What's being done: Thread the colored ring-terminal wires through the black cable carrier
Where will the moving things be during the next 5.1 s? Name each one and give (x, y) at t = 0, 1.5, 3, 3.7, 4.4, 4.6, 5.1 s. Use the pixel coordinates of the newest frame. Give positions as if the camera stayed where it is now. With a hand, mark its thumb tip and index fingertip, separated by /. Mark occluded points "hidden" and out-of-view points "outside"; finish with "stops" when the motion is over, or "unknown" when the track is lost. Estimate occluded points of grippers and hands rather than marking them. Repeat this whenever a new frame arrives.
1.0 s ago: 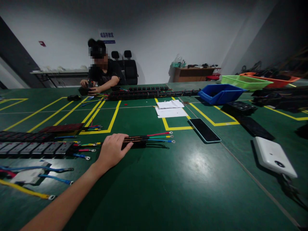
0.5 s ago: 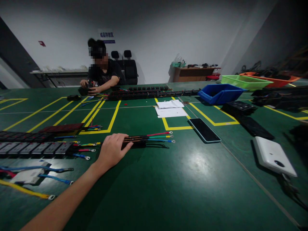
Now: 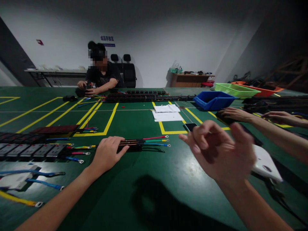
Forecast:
right hand: (239, 120)/(209, 135) (189, 128)/(185, 137) (168, 142)/(166, 142) (168, 143)/(166, 142) (169, 141)/(167, 139) (169, 142)/(166, 140) (168, 143)/(166, 142)

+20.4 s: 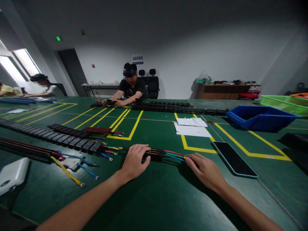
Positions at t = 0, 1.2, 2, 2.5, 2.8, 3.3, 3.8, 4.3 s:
right hand: (187, 159)/(184, 159) (187, 157)/(185, 157) (188, 156)/(187, 160) (189, 158)/(190, 165) (188, 162)/(194, 173) (189, 159)/(187, 162) (193, 155)/(189, 157) (193, 157)/(190, 161)

